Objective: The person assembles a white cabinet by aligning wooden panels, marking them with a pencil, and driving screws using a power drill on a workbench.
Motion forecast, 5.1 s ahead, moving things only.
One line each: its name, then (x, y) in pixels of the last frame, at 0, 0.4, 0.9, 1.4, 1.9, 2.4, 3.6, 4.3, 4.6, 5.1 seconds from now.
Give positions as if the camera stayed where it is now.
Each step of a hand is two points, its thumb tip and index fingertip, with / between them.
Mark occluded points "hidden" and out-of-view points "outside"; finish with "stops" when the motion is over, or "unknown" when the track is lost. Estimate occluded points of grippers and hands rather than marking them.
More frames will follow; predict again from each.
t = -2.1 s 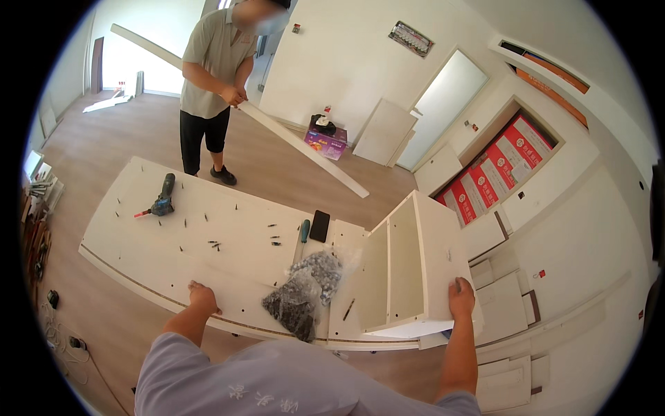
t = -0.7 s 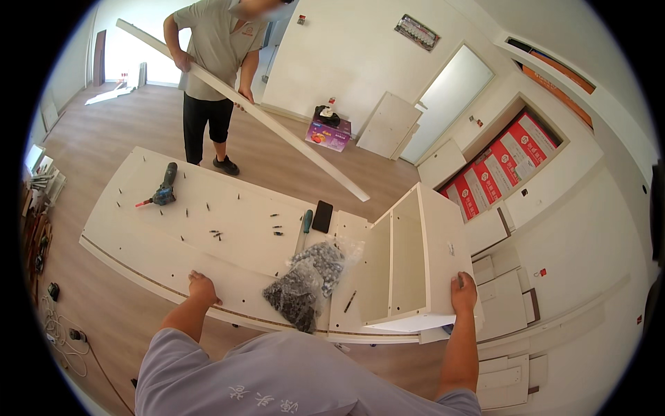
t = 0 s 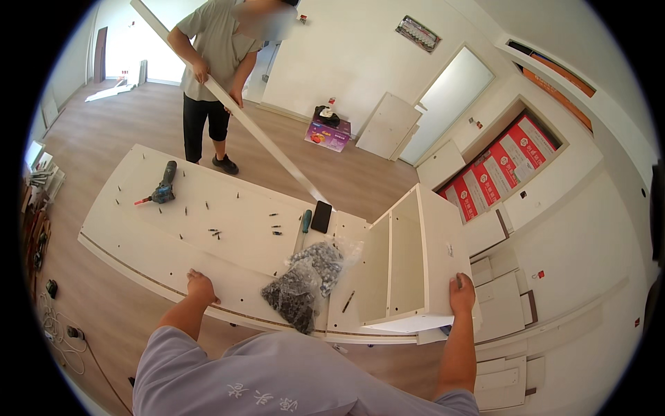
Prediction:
small gray metal piece: (459, 282) (459, 282) (459, 281) (459, 282) (460, 282) (459, 281) (459, 282) (458, 281) (451, 283) (443, 290)
left hand: (217, 304)/(198, 275) (217, 305)/(198, 274) (218, 304)/(197, 274) (218, 304)/(197, 274) (218, 304)/(197, 274) (219, 304)/(197, 274) (218, 304)/(197, 274) (219, 304)/(199, 275) (236, 308)/(215, 295) (247, 317)/(225, 301)

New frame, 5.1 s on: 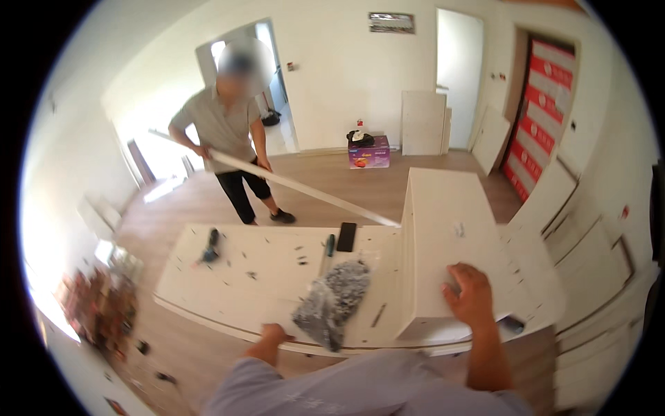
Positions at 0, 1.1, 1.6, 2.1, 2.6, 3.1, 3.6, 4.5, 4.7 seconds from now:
left hand: (298, 341)/(280, 330) (314, 327)/(299, 318) (293, 338)/(279, 329) stops

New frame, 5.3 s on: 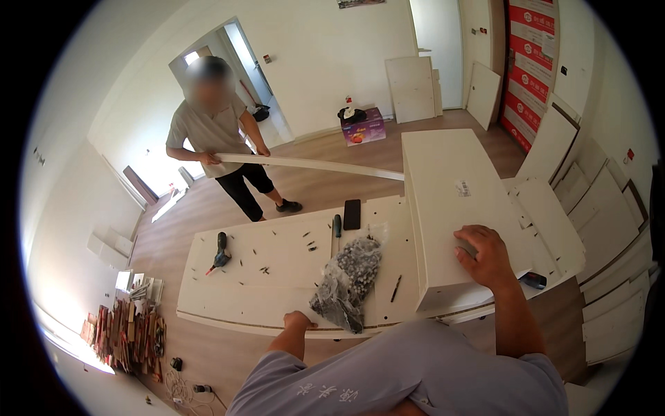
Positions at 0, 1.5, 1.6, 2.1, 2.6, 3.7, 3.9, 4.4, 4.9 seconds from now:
small gray metal piece: (467, 246) (465, 247) (465, 248) (463, 248) (462, 248) (479, 233) (489, 232) (499, 227) (498, 224)
right hand: (460, 251)/(460, 236) (459, 252)/(459, 237) (459, 252)/(460, 237) (458, 252)/(459, 237) (458, 252)/(458, 237) (471, 235)/(476, 220) (480, 232)/(488, 219) (490, 228)/(496, 217) (491, 224)/(497, 215)

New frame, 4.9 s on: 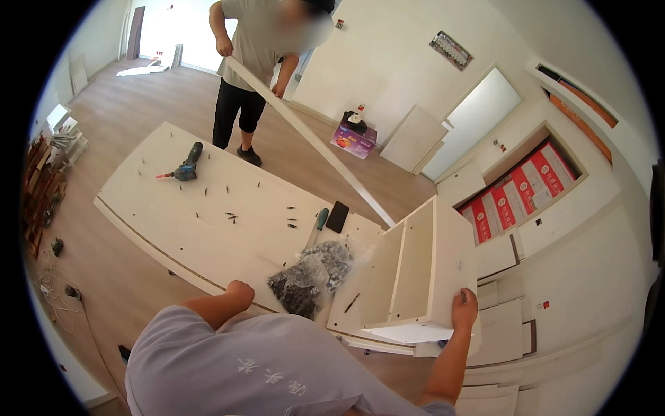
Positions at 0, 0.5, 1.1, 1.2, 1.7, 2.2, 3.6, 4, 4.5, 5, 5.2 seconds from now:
wooden pencil: hidden hidden hidden hidden (233, 131) (357, 282) (428, 337) (430, 336) (435, 333) stops
small gray metal piece: (462, 297) (465, 299) (463, 299) (461, 295) (462, 300) (467, 312) hidden hidden hidden hidden hidden
left hand: (243, 299)/(244, 299) (251, 298)/(246, 294) (254, 161)/(254, 163) (247, 146)/(239, 141) (232, 142)/(234, 136) (359, 287)/(369, 281) (406, 315)/(406, 308) stops
right hand: (459, 295)/(464, 291) (461, 298)/(465, 295) (458, 296)/(462, 293) (457, 295)/(461, 291) (456, 297)/(461, 293) (460, 306)/(466, 298) (423, 336)/(428, 332) (424, 335)/(429, 331) stops

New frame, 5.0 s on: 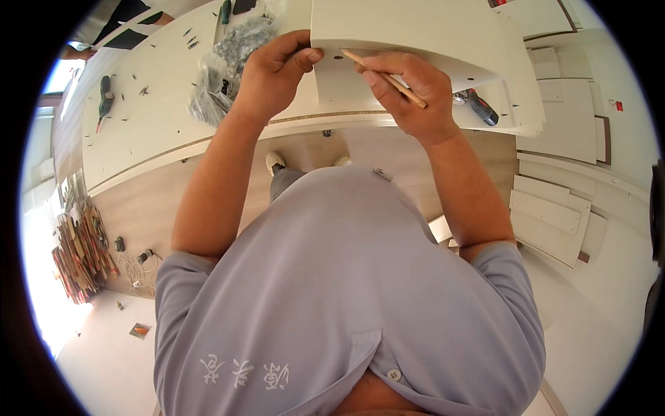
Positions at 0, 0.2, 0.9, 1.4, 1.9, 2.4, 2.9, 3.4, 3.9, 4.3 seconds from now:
wooden pencil: (383, 78) (384, 76) (378, 80) (394, 97) (503, 111) (496, 93) (495, 92) (495, 93) (488, 95) (489, 95)
left hand: (317, 50)/(319, 39) (317, 50)/(319, 40) (315, 50)/(319, 40) (314, 51)/(314, 39) (292, 50)/(300, 39) (282, 45)/(285, 35) (278, 46)/(284, 37) stops
right hand: (366, 75)/(369, 67) (366, 75)/(369, 66) (364, 78)/(362, 69) (385, 92)/(381, 84) (487, 99)/(492, 97) (486, 86)/(488, 80) (486, 86)/(487, 80) (484, 87)/(485, 81) (477, 89)/(479, 83) (477, 89)/(480, 84)

